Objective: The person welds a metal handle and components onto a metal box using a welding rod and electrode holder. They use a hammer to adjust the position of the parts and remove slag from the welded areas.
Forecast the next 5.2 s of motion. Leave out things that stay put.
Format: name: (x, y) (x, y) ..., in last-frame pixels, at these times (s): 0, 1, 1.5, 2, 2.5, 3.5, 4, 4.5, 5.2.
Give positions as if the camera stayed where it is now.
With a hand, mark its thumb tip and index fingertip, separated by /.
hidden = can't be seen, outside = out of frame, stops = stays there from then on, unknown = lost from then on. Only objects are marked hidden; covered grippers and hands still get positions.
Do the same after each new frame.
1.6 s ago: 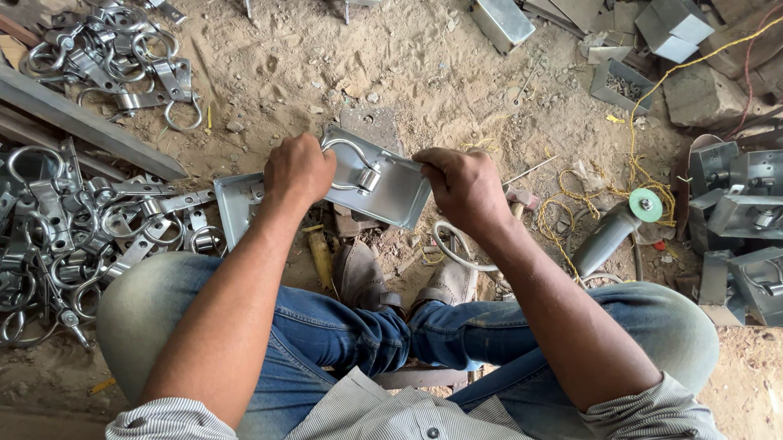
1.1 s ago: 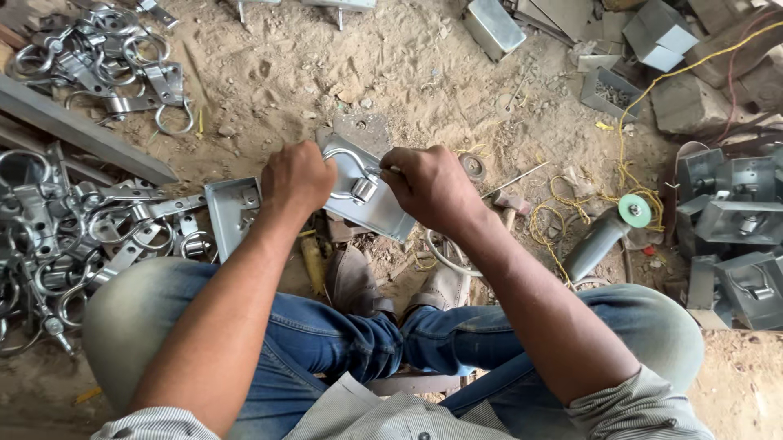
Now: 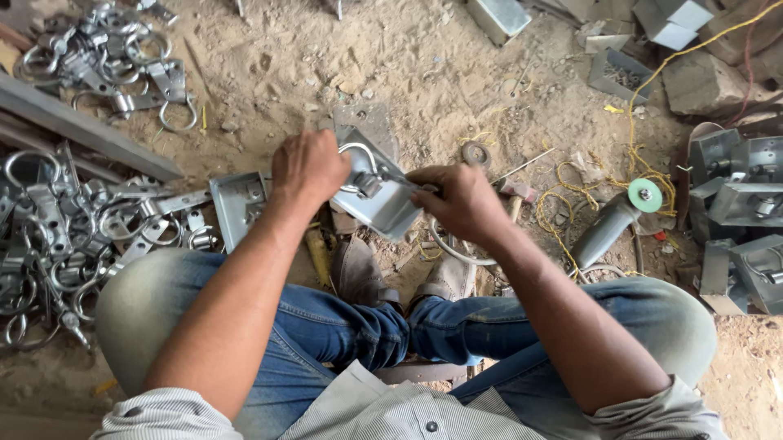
small steel wrench: (412, 183) (401, 181) (381, 161) (376, 156) (398, 184) (392, 181) (394, 184) (389, 176) (395, 185)
left hand: (334, 154)/(328, 172) (334, 141)/(319, 156) (331, 139)/(320, 156) (326, 137)/(320, 155) (337, 140)/(319, 151) (328, 142)/(321, 160) stops
right hand: (413, 192)/(406, 181) (404, 177)/(396, 172) (376, 144)/(378, 155) (360, 146)/(370, 161) (403, 189)/(394, 180) (397, 177)/(393, 184) (399, 184)/(394, 183) (397, 173)/(389, 182) (398, 194)/(394, 188)

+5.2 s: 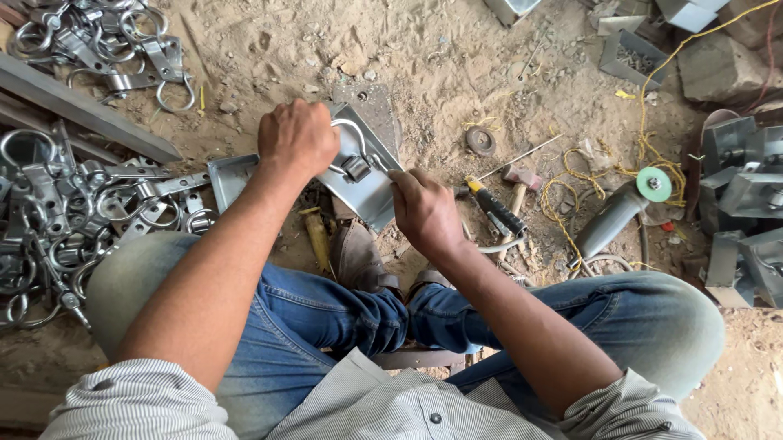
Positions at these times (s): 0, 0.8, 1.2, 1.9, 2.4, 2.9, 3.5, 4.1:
small steel wrench: (391, 175) (385, 145) (371, 130) (365, 142) (380, 166) (385, 173) (406, 176) (388, 162)
right hand: (394, 184)/(391, 177) (402, 141)/(396, 154) (353, 110)/(372, 120) (369, 139)/(376, 134) (386, 165)/(379, 171) (390, 181)/(381, 171) (418, 180)/(410, 175) (400, 157)/(401, 175)

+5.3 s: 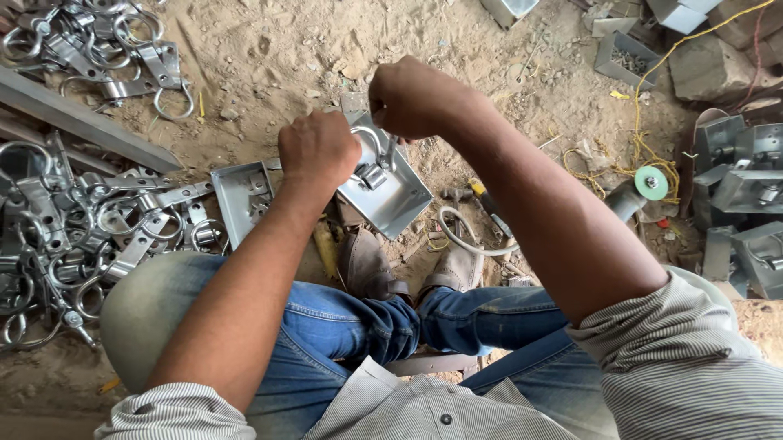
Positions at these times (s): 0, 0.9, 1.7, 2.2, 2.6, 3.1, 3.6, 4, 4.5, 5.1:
small steel wrench: (391, 141) (409, 140) (385, 120) (396, 137) (430, 174) (429, 177) (423, 170) (417, 164) (398, 140) (391, 135)
right hand: (382, 116)/(387, 126) (411, 127)/(414, 131) (379, 104)/(393, 106) (392, 128)/(403, 140) (444, 170)/(439, 165) (446, 175)/(434, 174) (432, 170)/(426, 166) (430, 153)/(422, 166) (410, 125)/(403, 138) (378, 87)/(393, 120)

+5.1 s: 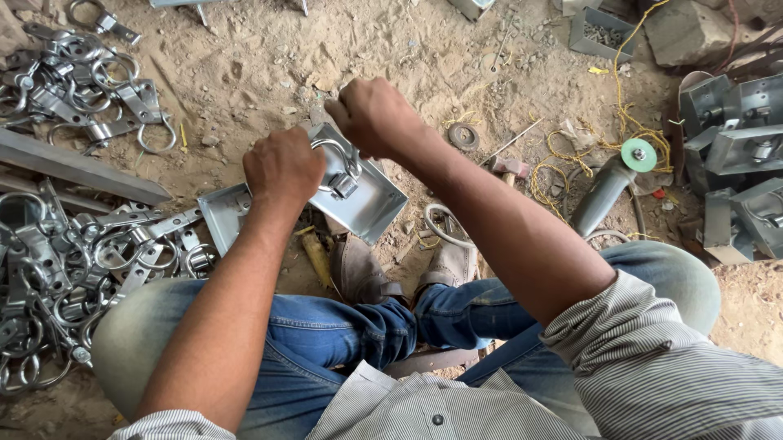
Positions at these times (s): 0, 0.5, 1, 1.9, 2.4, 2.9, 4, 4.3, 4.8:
small steel wrench: (352, 147) (349, 148) (347, 147) (384, 187) (388, 197) (388, 194) (394, 204) (387, 181) (362, 151)
right hand: (330, 104)/(352, 132) (329, 108)/(353, 134) (325, 113)/(345, 122) (390, 176)/(387, 189) (401, 219)/(395, 204) (405, 211)/(402, 198) (406, 215)/(400, 210) (393, 176)/(391, 185) (350, 135)/(368, 144)

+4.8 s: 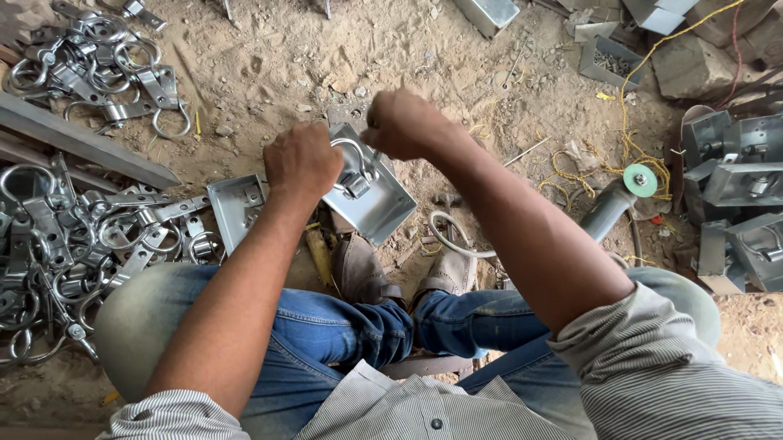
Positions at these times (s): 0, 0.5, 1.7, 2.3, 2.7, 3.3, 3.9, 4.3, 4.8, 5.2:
small steel wrench: (376, 149) (375, 150) (369, 152) (401, 188) (396, 189) (399, 191) (411, 192) (410, 193) (394, 165) (377, 147)
right hand: (366, 132)/(382, 143) (364, 131)/(378, 139) (338, 106)/(359, 133) (404, 196)/(400, 191) (409, 199)/(402, 189) (413, 203)/(405, 192) (425, 196)/(418, 191) (417, 192)/(415, 189) (395, 159)/(398, 154) (374, 132)/(383, 143)

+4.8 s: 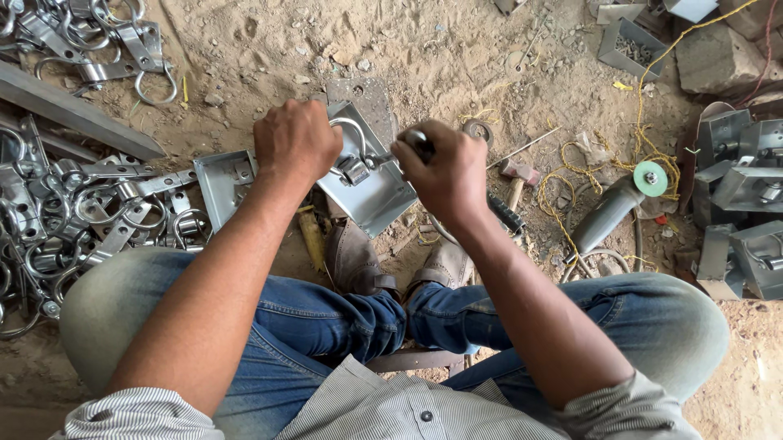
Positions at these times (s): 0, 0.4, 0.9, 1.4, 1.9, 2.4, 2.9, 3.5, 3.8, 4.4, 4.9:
small steel wrench: (398, 150) (381, 129) (362, 118) (372, 131) (418, 179) (411, 182) (403, 169) (396, 136) (399, 153) (409, 181) (403, 176)
right hand: (399, 143)/(403, 139) (378, 112)/(387, 124) (358, 89)/(365, 103) (370, 111)/(380, 130) (432, 185)/(424, 170) (421, 182)/(415, 176) (413, 168)/(408, 164) (399, 113)/(396, 115) (404, 151)/(403, 156) (423, 181)/(416, 171) (412, 175)/(406, 174)

